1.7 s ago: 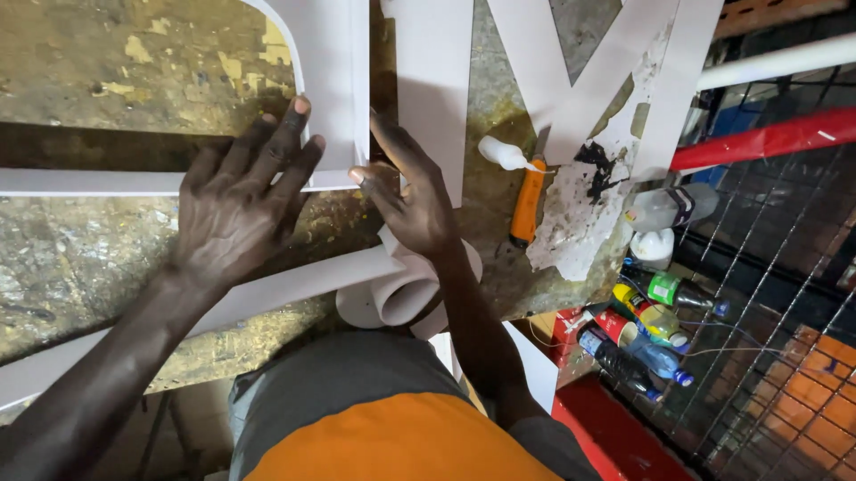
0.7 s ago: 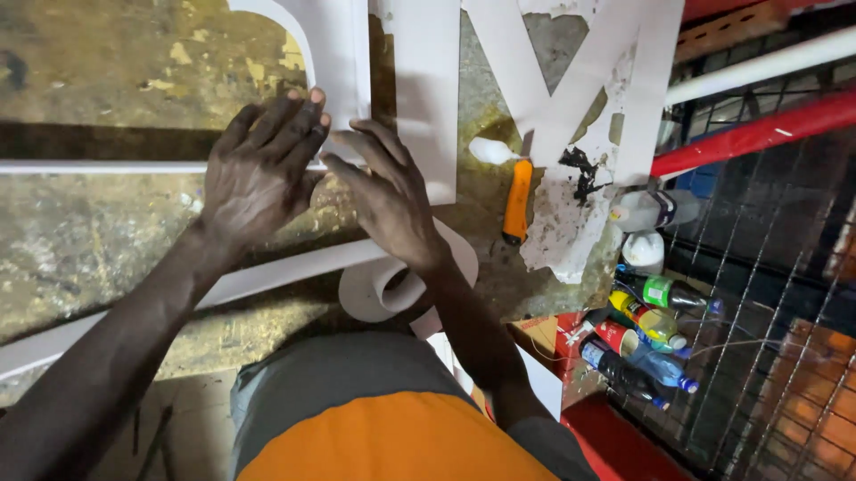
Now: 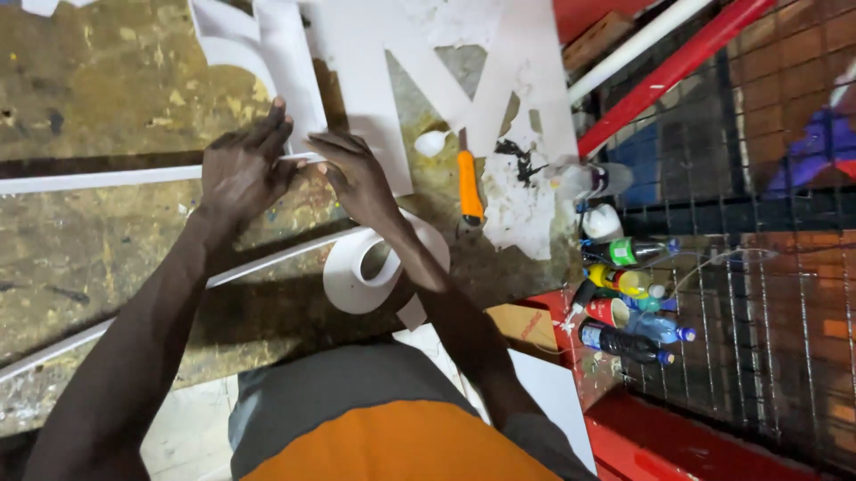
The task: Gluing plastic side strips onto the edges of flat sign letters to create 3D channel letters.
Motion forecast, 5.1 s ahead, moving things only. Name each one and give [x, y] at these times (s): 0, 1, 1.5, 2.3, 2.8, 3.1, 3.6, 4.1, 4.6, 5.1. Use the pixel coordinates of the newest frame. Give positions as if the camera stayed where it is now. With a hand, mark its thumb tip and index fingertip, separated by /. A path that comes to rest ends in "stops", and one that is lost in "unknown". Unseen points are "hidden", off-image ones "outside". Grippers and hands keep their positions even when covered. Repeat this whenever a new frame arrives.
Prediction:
white 3D channel letter: [284, 64] [279, 81] [286, 78] [283, 72] [285, 78] [291, 67] [285, 72] stops
long straight white plastic strip: [140, 176] [99, 186] [109, 190] [78, 188] [116, 182] [83, 177] [81, 182] [71, 192] [81, 187] [87, 182]
left hand: [296, 160]/[291, 120] [297, 164]/[290, 126] [294, 170]/[289, 130] [290, 169]/[292, 121] [288, 173]/[284, 138] [291, 171]/[283, 109] [289, 170]/[282, 111] [282, 175]/[292, 122] [287, 167]/[293, 130] [284, 165]/[288, 128]
right hand: [321, 165]/[307, 144] [310, 166]/[298, 164] [314, 168]/[323, 133] [310, 142]/[328, 90] [312, 177]/[327, 135] [292, 156]/[280, 144] [302, 167]/[287, 147] [301, 171]/[287, 150] [308, 168]/[291, 137] [308, 154]/[322, 135]

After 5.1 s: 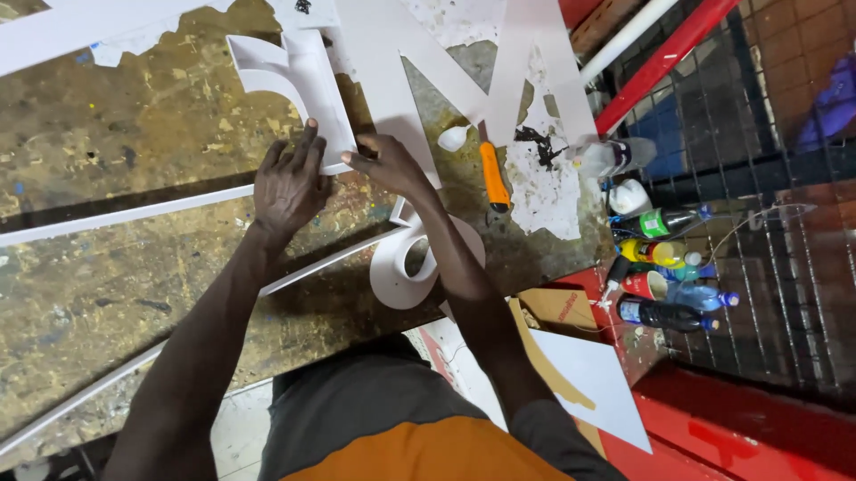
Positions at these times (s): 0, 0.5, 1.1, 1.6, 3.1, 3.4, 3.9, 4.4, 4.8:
long straight white plastic strip: [160, 208] [172, 209] [168, 209] [163, 210] [152, 212] [148, 214] [151, 192] [135, 187] [190, 229]
left hand: [320, 174]/[321, 140] [318, 177]/[321, 142] [324, 171]/[320, 147] [310, 184]/[315, 146] [308, 195]/[299, 168] [325, 187]/[313, 166] [306, 177]/[299, 151] [293, 162]/[292, 137] [318, 178]/[307, 167]
right hand: [341, 162]/[350, 143] [335, 170]/[346, 140] [335, 168]/[342, 138] [335, 166]/[342, 137] [343, 191]/[345, 121] [331, 182]/[340, 114] [347, 173]/[346, 111] [335, 158]/[334, 115] [440, 151]/[439, 129]

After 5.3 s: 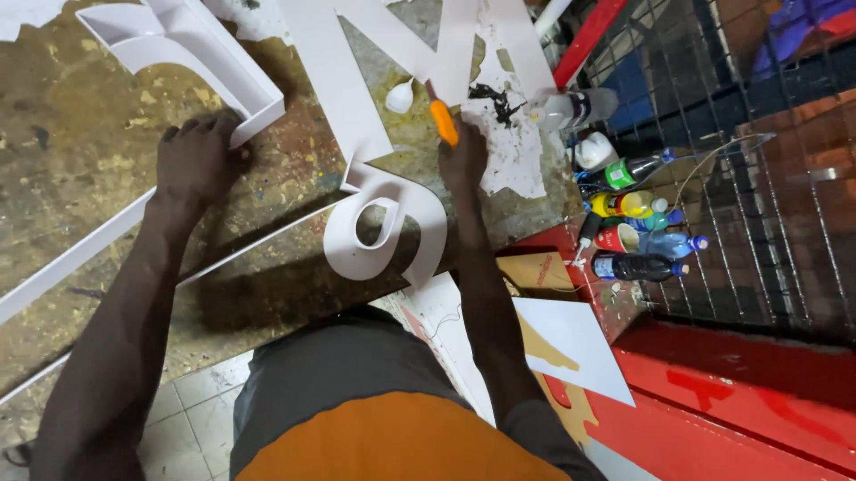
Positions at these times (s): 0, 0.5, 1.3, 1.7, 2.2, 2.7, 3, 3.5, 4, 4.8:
white 3D channel letter: [207, 56] [205, 60] [203, 34] [207, 46] [210, 56] [205, 53] [197, 43] [204, 37] stops
long straight white plastic strip: [107, 234] [88, 214] [81, 191] [89, 195] [93, 202] [90, 205] [81, 194] [90, 192] stops
orange utility knife: [444, 123] [439, 99] [281, 137] [279, 134] [277, 134] [281, 137] [289, 144] [310, 164] [311, 163] [317, 172]
left hand: [248, 155]/[233, 134] [226, 160]/[216, 134] [237, 123]/[217, 69] [246, 128]/[222, 81] [223, 150]/[226, 87] [216, 146]/[226, 86] [218, 143]/[212, 73] [201, 148]/[217, 83] [213, 147]/[220, 83] [215, 150]/[219, 81]
right hand: [442, 142]/[455, 121] [428, 103]/[437, 84] [285, 155]/[280, 112] [267, 135]/[270, 110] [262, 130]/[267, 110] [261, 132]/[272, 116] [270, 142]/[281, 127] [296, 166]/[303, 146] [298, 170]/[304, 135] [306, 183]/[315, 165]

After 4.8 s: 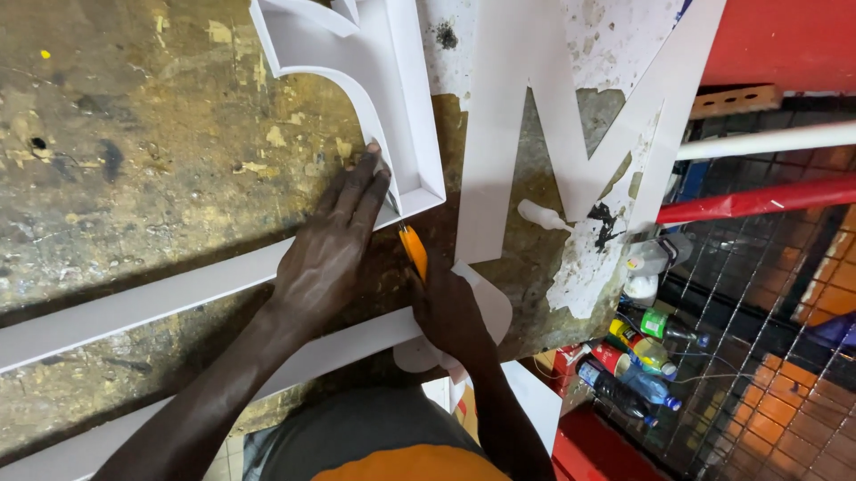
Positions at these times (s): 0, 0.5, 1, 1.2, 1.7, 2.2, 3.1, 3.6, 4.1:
orange utility knife: [415, 253] [418, 252] [438, 257] [432, 258] [425, 263] [435, 256] [428, 257] [427, 253] [423, 250]
left hand: [338, 240]/[384, 172] [347, 214]/[385, 178] [364, 251]/[385, 216] [361, 236]/[388, 206] [364, 239]/[399, 208] [376, 231]/[395, 189] stops
right hand: [410, 286]/[422, 256] [415, 271]/[426, 238] [430, 275]/[439, 246] [425, 271]/[431, 242] [417, 280]/[424, 256] [429, 272]/[433, 249] [423, 275]/[425, 251] [425, 274]/[428, 236] [413, 261]/[424, 232]

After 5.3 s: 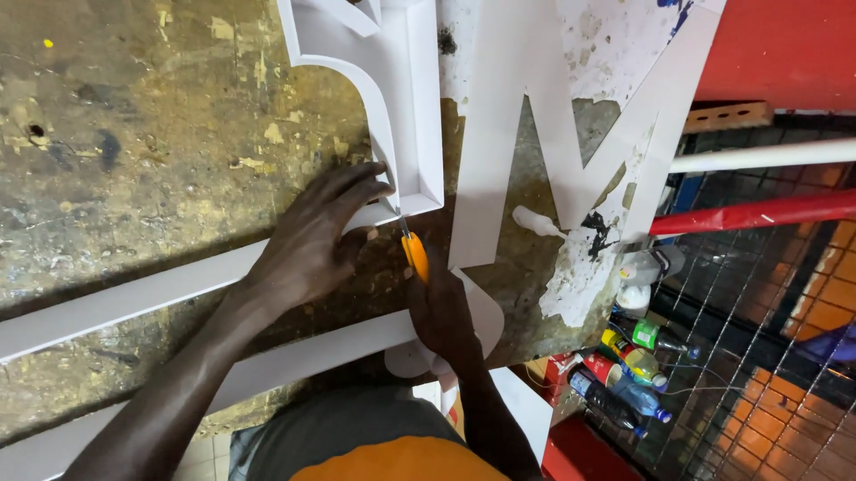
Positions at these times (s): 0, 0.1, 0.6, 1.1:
right hand: [412, 275]/[414, 249] [411, 271]/[411, 245] [410, 272]/[413, 237] [398, 263]/[397, 240]

